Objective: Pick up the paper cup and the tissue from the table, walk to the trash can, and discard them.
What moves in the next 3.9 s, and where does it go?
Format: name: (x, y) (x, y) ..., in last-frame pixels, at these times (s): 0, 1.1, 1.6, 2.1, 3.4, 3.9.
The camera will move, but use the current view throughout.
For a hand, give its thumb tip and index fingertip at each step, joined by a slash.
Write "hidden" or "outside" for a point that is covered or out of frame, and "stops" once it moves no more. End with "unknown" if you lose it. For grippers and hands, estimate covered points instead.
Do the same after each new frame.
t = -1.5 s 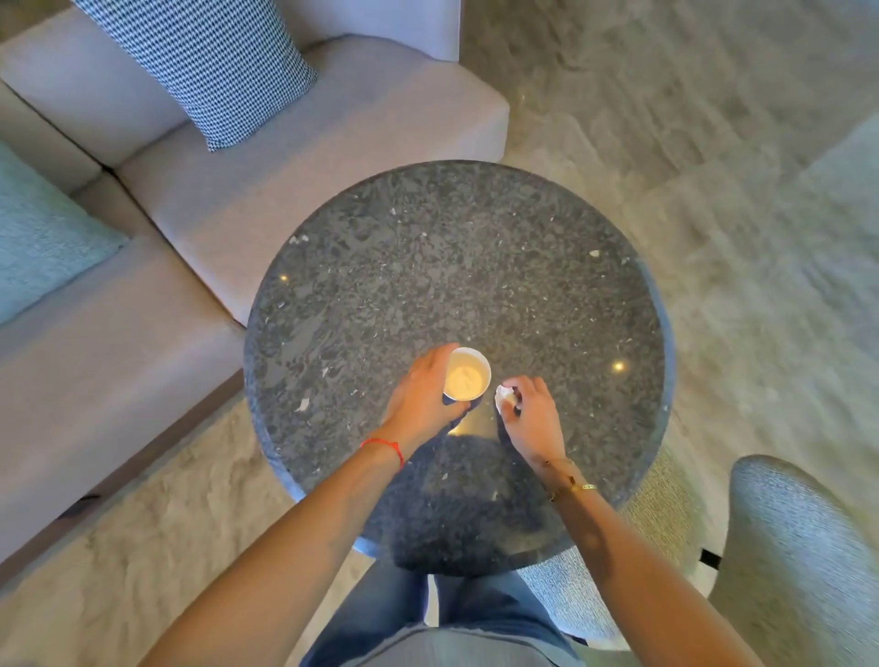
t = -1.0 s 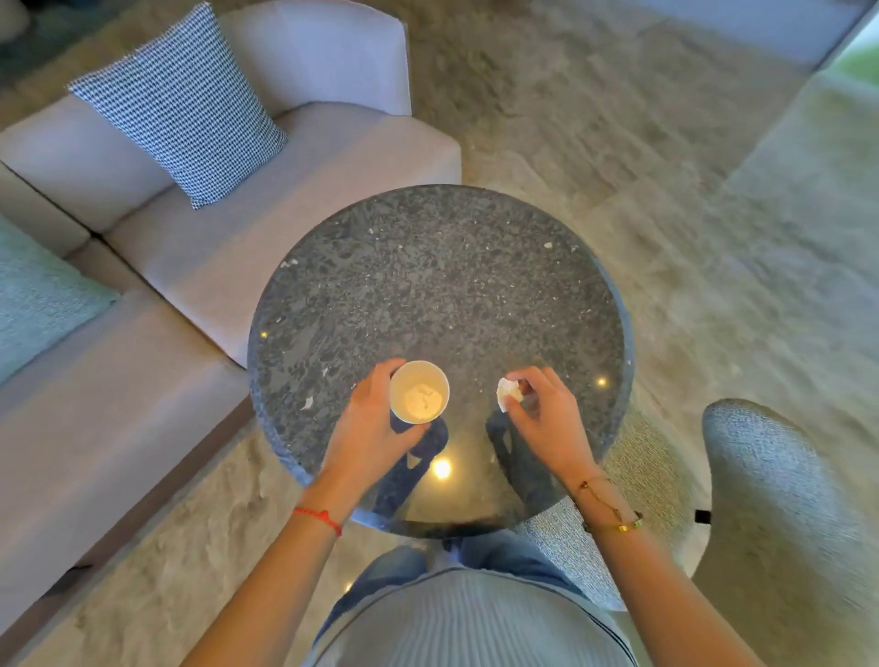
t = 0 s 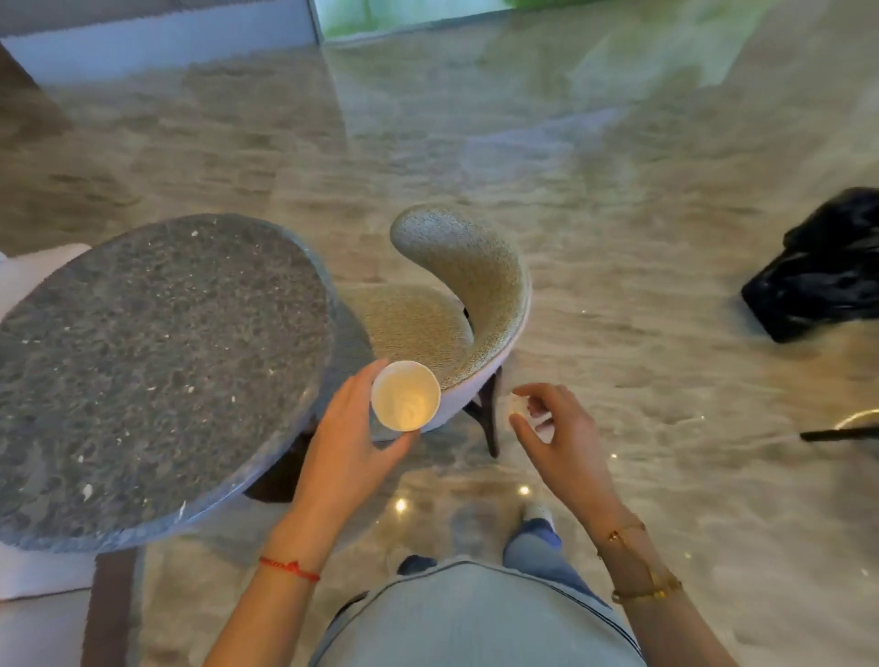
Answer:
paper cup: (405, 396) (753, 313) (839, 254) (871, 218) (840, 257) (840, 257)
crumpled white tissue: (515, 408) outside outside outside hidden hidden
left hand: (422, 429)/(395, 360) outside outside outside outside outside
right hand: (516, 418)/(516, 395) outside outside outside outside outside

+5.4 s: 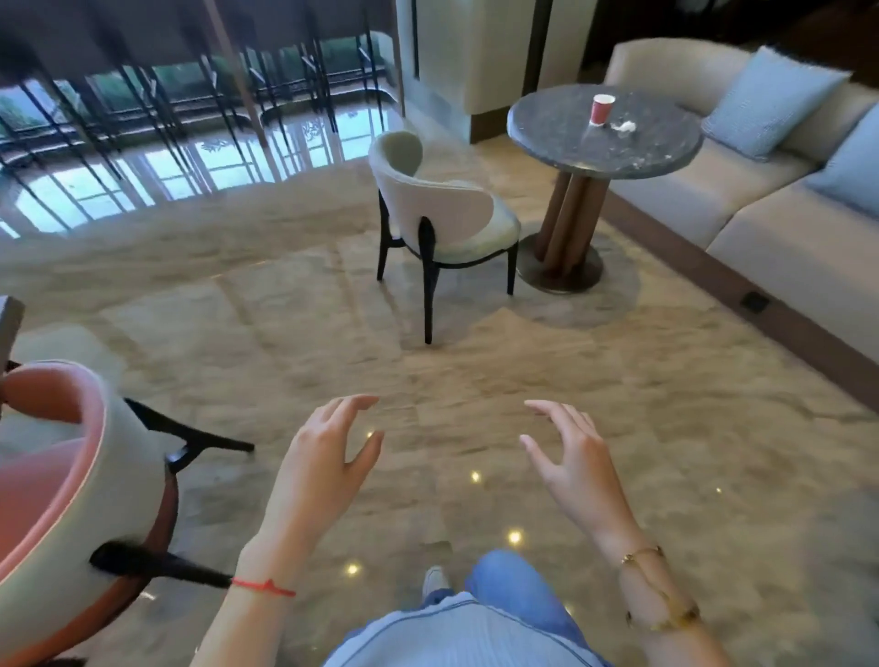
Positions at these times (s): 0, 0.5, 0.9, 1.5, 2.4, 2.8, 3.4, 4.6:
red paper cup: (602, 110) (602, 110) (602, 110) (602, 110) (602, 110) (604, 110) (606, 95) (634, 149)
ragged crumpled white tissue: (625, 127) (625, 127) (625, 127) (625, 127) (625, 127) (623, 128) (648, 106) (607, 191)
left hand: (378, 438)/(374, 404) (438, 251)/(437, 233) (493, 153)/(494, 137) (549, 76)/(551, 63) (606, 97)/(602, 79) (609, 105)/(602, 93) (615, 90)/(606, 79) (614, 146)/(651, 134)
right hand: (524, 440)/(524, 408) (542, 273)/(546, 254) (574, 173)/(578, 159) (603, 103)/(608, 94) (623, 118)/(628, 116) (625, 130)/(624, 127) (650, 106)/(652, 103) (605, 197)/(622, 190)

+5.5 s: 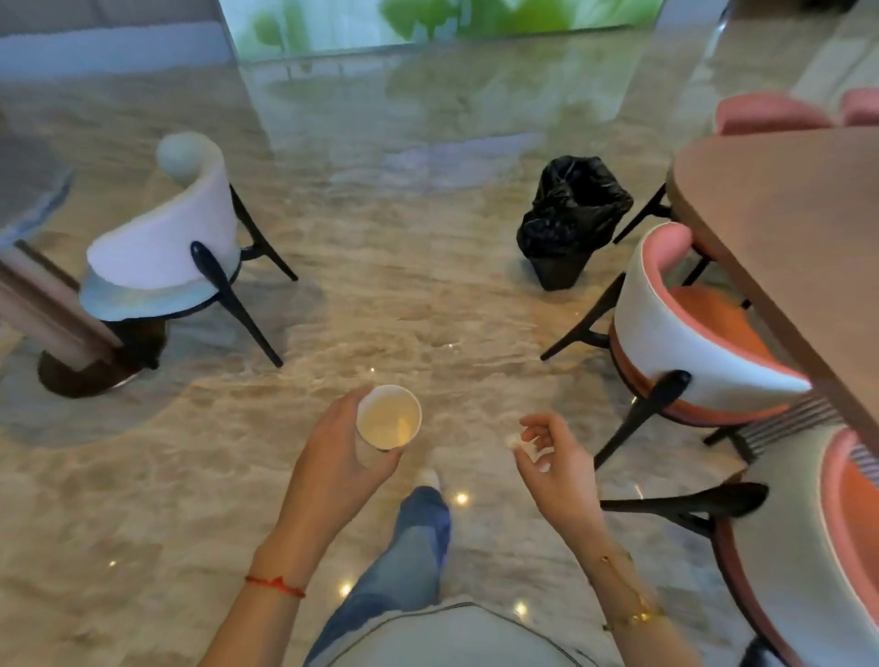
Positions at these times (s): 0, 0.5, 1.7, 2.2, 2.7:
red paper cup: (389, 418) (508, 215) (604, 91) (602, 105) (612, 89)
ragged crumpled white tissue: (526, 446) (591, 256) (641, 112) (614, 125) hidden
left hand: (407, 446)/(382, 386) (514, 236)/(509, 196) (607, 98)/(601, 80) (600, 108)/(603, 94) (598, 80)/(599, 76)
right hand: (517, 450)/(524, 421) (588, 260)/(597, 242) (643, 111)/(646, 106) (622, 122)/(626, 121) (640, 92)/(645, 89)

